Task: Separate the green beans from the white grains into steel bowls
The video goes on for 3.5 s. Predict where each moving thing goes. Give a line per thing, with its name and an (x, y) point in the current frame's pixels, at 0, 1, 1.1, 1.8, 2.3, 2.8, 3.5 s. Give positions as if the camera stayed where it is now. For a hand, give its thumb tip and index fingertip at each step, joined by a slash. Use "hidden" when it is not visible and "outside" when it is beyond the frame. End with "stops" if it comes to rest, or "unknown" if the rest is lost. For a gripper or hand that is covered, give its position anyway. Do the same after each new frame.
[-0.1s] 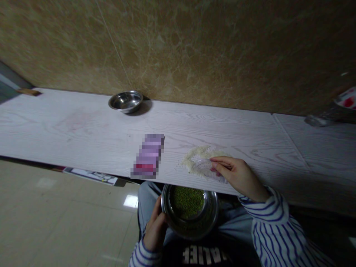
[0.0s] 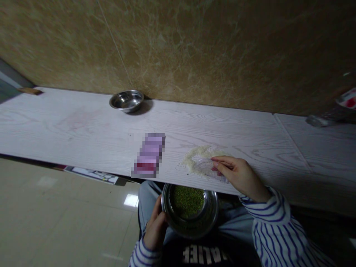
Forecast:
clear plastic protractor: (209, 168) (195, 182) (199, 176) (219, 160) (220, 158) (202, 163) (206, 155)
right hand: (213, 163)/(208, 161) (203, 178)/(196, 175) (206, 174)/(200, 170) (228, 161)/(221, 156) (230, 160)/(223, 155) (210, 163)/(205, 156) (212, 154)/(207, 151)

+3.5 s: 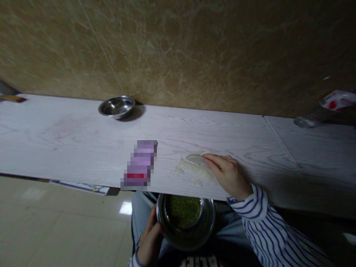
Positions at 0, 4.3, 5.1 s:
clear plastic protractor: (198, 162) (186, 174) (189, 178)
right hand: (204, 160)/(199, 157) (194, 172)/(190, 167) (196, 176)/(192, 171)

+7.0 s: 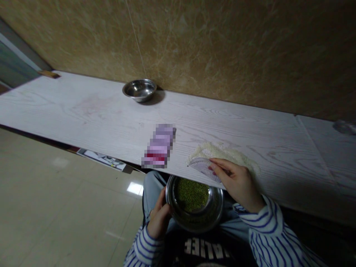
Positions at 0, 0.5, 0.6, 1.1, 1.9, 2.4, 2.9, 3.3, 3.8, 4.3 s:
steel bowl of green beans: (195, 200) (187, 200) (187, 200) (200, 206) (219, 213) (223, 213) (220, 213) stops
clear plastic protractor: (203, 167) (194, 173) (195, 177) (218, 172) (244, 161) (264, 164) (255, 162) (270, 169) (242, 160) (246, 164)
left hand: (171, 204)/(170, 183) (164, 207)/(164, 184) (165, 208)/(165, 185) (177, 206)/(177, 188) (196, 205)/(197, 189) (201, 205)/(202, 188) (199, 205)/(199, 190) (198, 205)/(197, 188) (194, 207)/(194, 190) (196, 206)/(195, 188)
right hand: (211, 165)/(206, 160) (204, 169)/(197, 165) (203, 172)/(196, 169) (230, 171)/(223, 166) (256, 164)/(249, 157) (273, 166)/(267, 159) (265, 165)/(259, 158) (280, 172)/(275, 166) (250, 162)/(244, 155) (255, 164)/(249, 158)

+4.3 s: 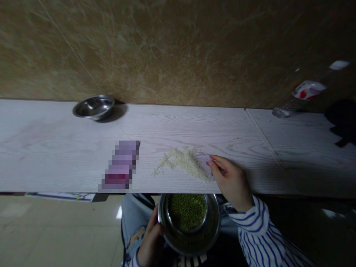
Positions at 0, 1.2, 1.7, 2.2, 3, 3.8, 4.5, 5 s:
steel bowl of green beans: (189, 220) (183, 217) (183, 217) (183, 217) (180, 217) (177, 219) (182, 219) (182, 219)
clear plastic protractor: (205, 164) (195, 169) (190, 173) (185, 177) (180, 182) (196, 183) (212, 157) (196, 166)
left hand: (165, 220)/(166, 200) (157, 224)/(159, 204) (157, 225)/(159, 206) (157, 226)/(159, 204) (154, 228)/(154, 203) (151, 228)/(153, 205) (157, 223)/(159, 203) (158, 222)/(159, 203)
right hand: (211, 162)/(207, 157) (202, 168)/(198, 163) (199, 172)/(195, 167) (195, 174)/(190, 170) (190, 179)/(184, 175) (206, 180)/(200, 174) (217, 157)/(213, 153) (204, 165)/(199, 162)

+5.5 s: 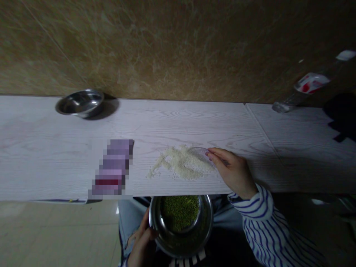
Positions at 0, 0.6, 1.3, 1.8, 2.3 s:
steel bowl of green beans: (181, 221) (180, 221) (175, 222) stops
clear plastic protractor: (201, 155) (199, 155) (180, 154) (183, 161) (181, 153)
left hand: (155, 224)/(157, 203) (153, 225)/(155, 204) (147, 228)/(150, 206) (143, 231)/(147, 209) (146, 233)/(148, 210)
right hand: (209, 155)/(205, 151) (208, 153)/(202, 150) (190, 152)/(183, 149) (191, 160)/(185, 158) (189, 153)/(184, 149)

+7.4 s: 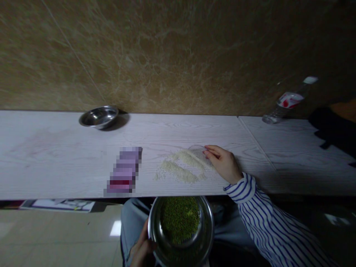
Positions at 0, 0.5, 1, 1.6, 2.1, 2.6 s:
steel bowl of green beans: hidden hidden (168, 220) (176, 189) (189, 157) (189, 151)
clear plastic protractor: (200, 153) (216, 153) (223, 158) (213, 156) hidden hidden
right hand: (205, 152)/(202, 148) (223, 152)/(220, 147) (228, 157)/(224, 152) (218, 154)/(214, 148) (217, 144)/(208, 142) (213, 139)/(204, 140)

